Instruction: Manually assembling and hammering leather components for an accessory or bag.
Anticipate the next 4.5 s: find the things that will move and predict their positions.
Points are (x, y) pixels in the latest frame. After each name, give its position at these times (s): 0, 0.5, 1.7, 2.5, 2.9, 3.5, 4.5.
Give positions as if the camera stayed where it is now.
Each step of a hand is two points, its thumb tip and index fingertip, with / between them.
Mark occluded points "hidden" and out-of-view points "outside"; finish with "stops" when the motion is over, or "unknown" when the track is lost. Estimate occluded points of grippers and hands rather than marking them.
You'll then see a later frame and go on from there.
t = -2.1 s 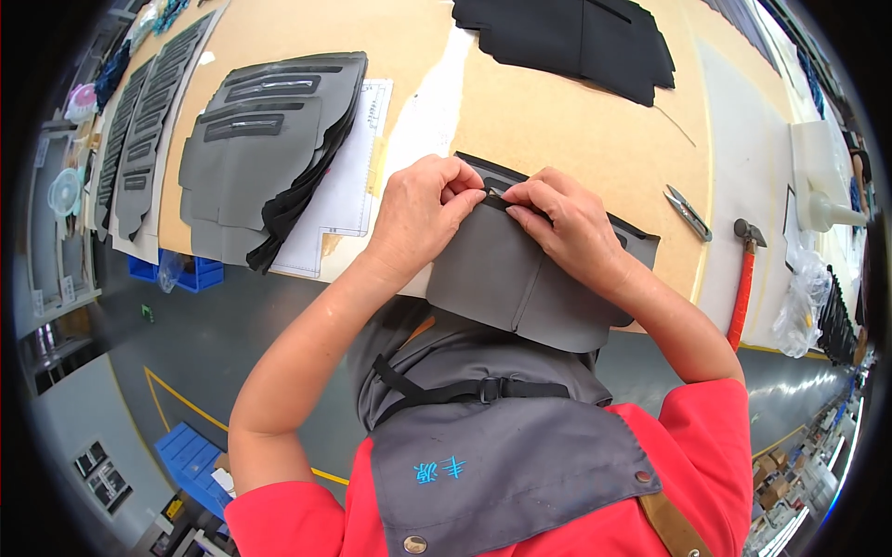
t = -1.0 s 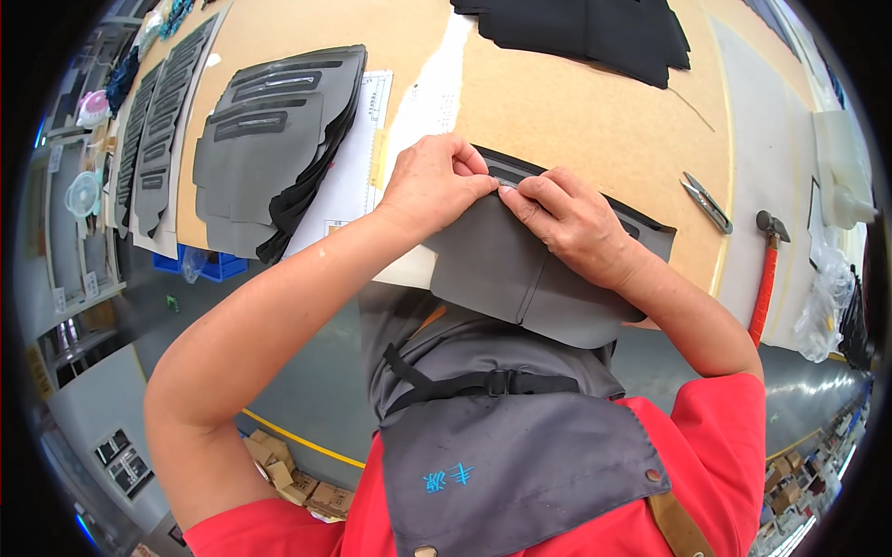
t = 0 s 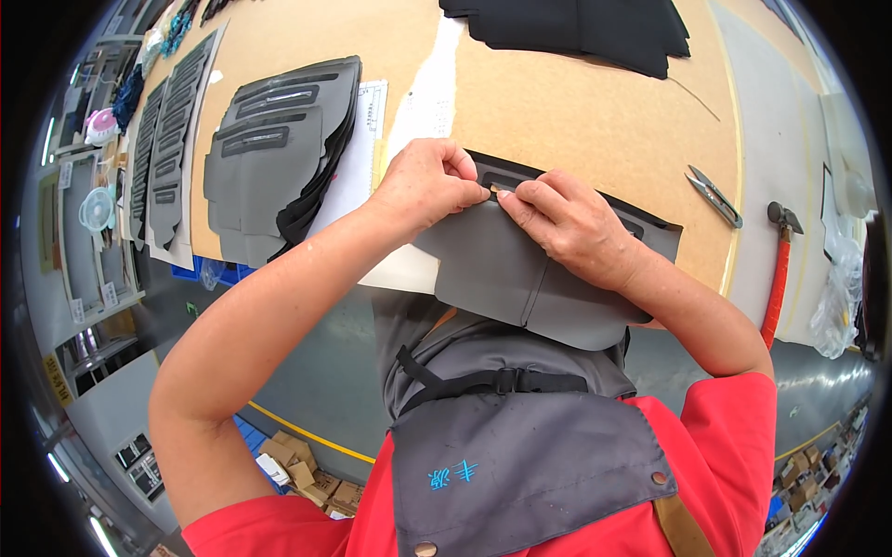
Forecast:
left hand: (485, 196)/(467, 186) (484, 191)/(470, 183) (461, 196)/(486, 174) (485, 220)/(510, 188) (487, 226)/(515, 191) (500, 243)/(526, 206) (509, 265)/(538, 226)
right hand: (536, 226)/(514, 194) (535, 224)/(514, 194) (527, 202)/(505, 174) (556, 220)/(533, 194) (555, 219)/(548, 204) (563, 231)/(560, 214) (579, 254)/(562, 230)

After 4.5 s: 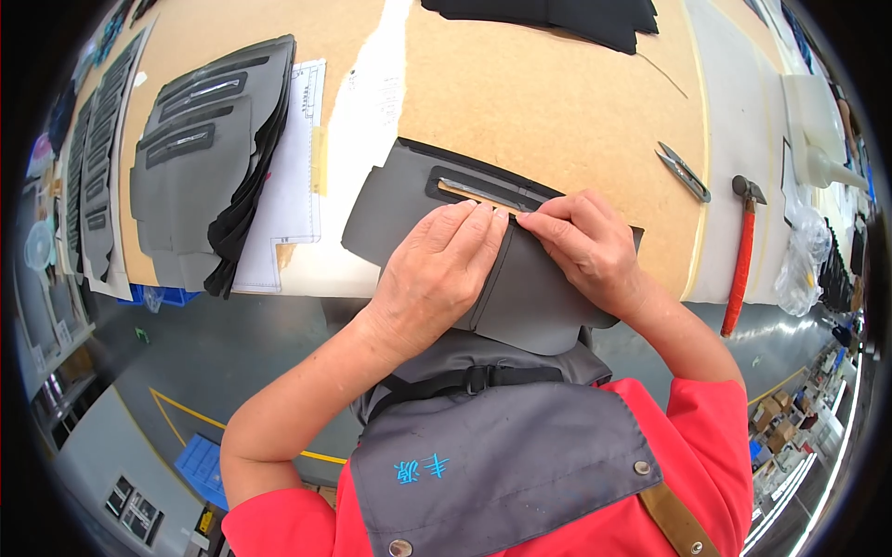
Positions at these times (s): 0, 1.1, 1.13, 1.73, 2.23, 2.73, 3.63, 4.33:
gray leather panel with a black-edged slot: (495, 251) (494, 248) (495, 249) (496, 251) (494, 253) (493, 252) (470, 232) (470, 233)
left hand: (472, 255)/(503, 212) (468, 261)/(507, 224) (467, 260)/(508, 224) (468, 258)/(508, 224) (469, 260)/(517, 223) (488, 264)/(522, 221) (485, 254)/(518, 212) (502, 268)/(534, 226)
right hand: (547, 236)/(529, 213) (551, 248)/(531, 222) (551, 247)/(531, 221) (552, 256)/(534, 228) (555, 252)/(536, 229) (564, 249)/(541, 231) (560, 242)/(544, 222) (566, 244)/(564, 233)

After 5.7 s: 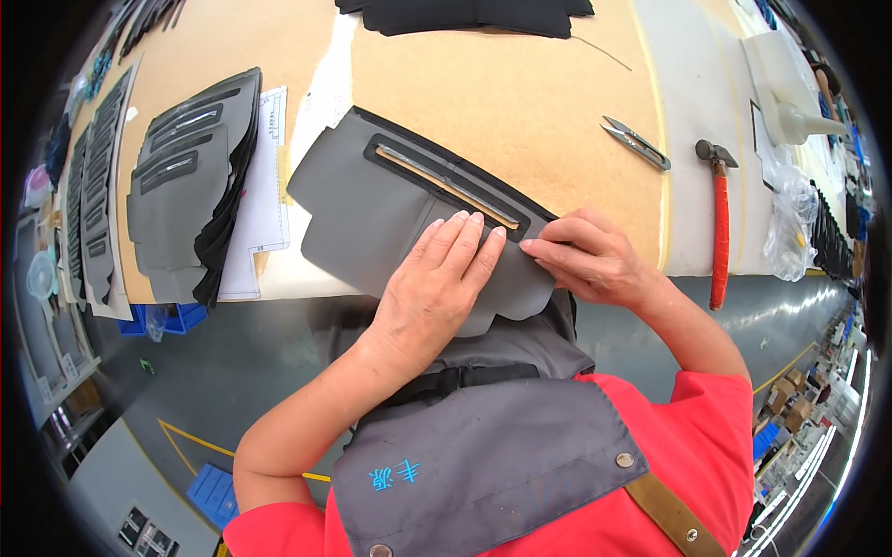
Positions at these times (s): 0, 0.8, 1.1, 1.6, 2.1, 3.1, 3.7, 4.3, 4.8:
gray leather panel with a black-edged slot: (425, 227) (466, 159) (455, 157) (457, 157) (458, 157) (457, 167) stops
left hand: (465, 272)/(500, 231) (359, 205)/(372, 186) (375, 210)/(369, 200) (375, 203)/(368, 189) (373, 206)/(363, 196) (379, 219)/(359, 203) (372, 223)/(352, 208) (374, 218)/(360, 205) (373, 221)/(360, 207)
right hand: (550, 258)/(529, 240) (434, 208)/(434, 198) (425, 205)/(432, 196) (413, 210)/(413, 201) (424, 218)/(401, 205) (413, 224)/(413, 218) stops

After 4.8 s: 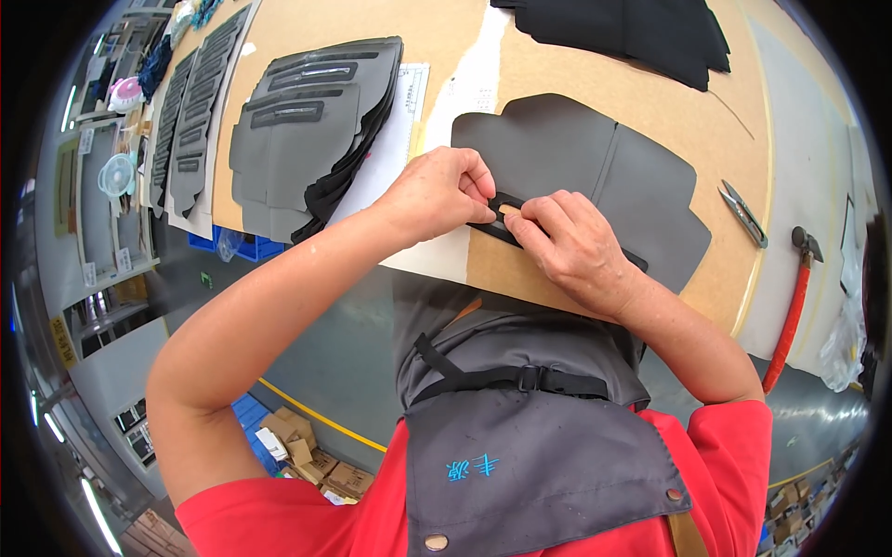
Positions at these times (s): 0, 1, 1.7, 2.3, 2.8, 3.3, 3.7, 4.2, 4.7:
left hand: (489, 216)/(479, 199) (482, 215)/(469, 199) (482, 217)/(468, 198) (477, 236)/(498, 211) (480, 234)/(506, 214) (481, 261)/(509, 222) (477, 274)/(513, 225) (493, 267)/(528, 233) (506, 276)/(529, 235)
right hand: (528, 232)/(526, 223) (525, 235)/(527, 230) (523, 234)/(528, 232) (532, 239)/(524, 222) (551, 236)/(535, 221) (562, 250)/(527, 223) (558, 245)/(547, 226) (573, 258)/(543, 234) (568, 256)/(557, 240)

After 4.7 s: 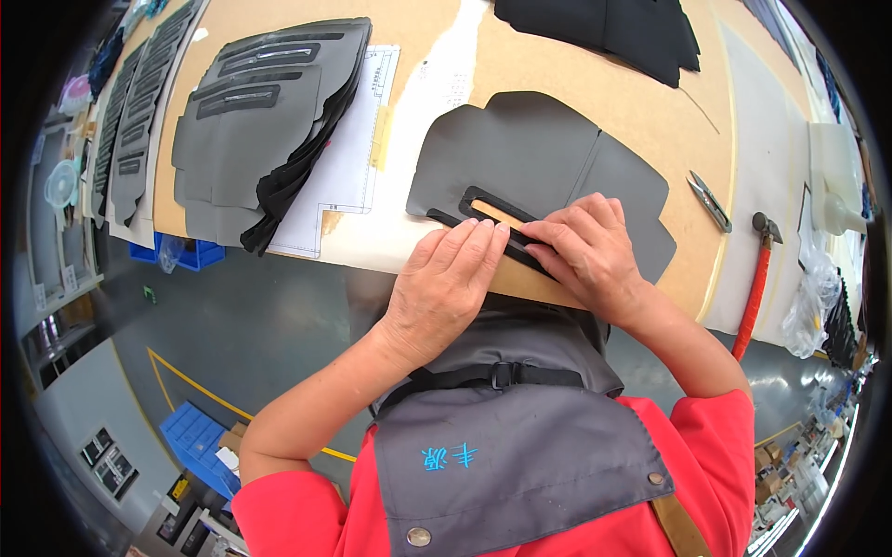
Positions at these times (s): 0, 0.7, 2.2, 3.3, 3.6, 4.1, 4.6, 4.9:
left hand: (476, 269)/(501, 226) (474, 268)/(503, 225) (483, 279)/(517, 238) (479, 276)/(528, 247) stops
right hand: (540, 247)/(531, 230) (547, 259)/(548, 243) (553, 267)/(542, 246) (566, 278)/(554, 252) (566, 280)/(554, 252) (567, 277)/(558, 252) (565, 269)/(560, 251) (570, 281)/(561, 259)

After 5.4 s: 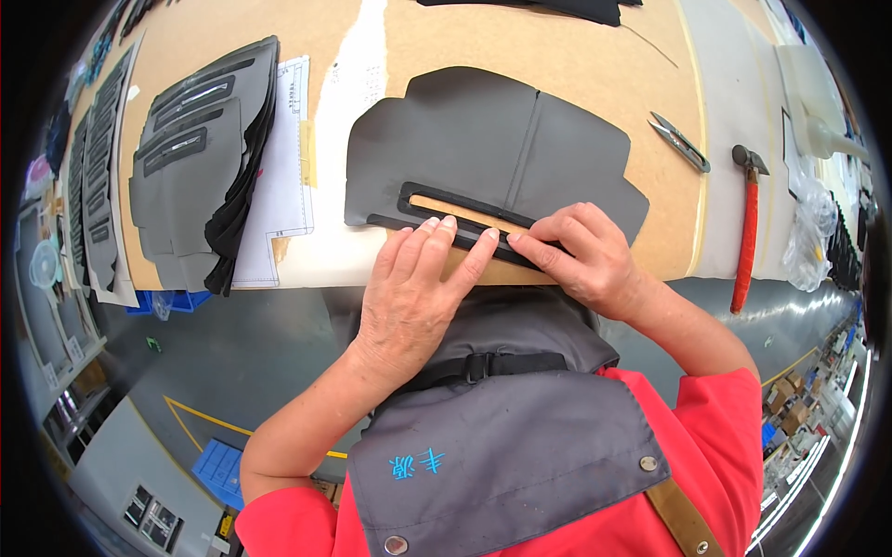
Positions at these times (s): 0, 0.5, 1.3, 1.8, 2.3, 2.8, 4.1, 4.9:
gray leather panel with a black-edged slot: (495, 163) (496, 165) (496, 165) (494, 152) (501, 155) (498, 153) (495, 153) (508, 139)
left hand: (446, 272)/(492, 234) (447, 268)/(500, 235) (474, 274)/(504, 229) (486, 268)/(521, 223) (502, 273)/(535, 231) (510, 279)/(541, 237) (412, 252)/(447, 210) (420, 241)/(462, 195)
right hand: (541, 259)/(521, 236) (544, 260)/(525, 240) (557, 252)/(544, 233) (567, 245)/(552, 225) (569, 248)/(560, 232) (585, 254)/(567, 239) (502, 240)/(480, 209) (500, 220)/(481, 194)

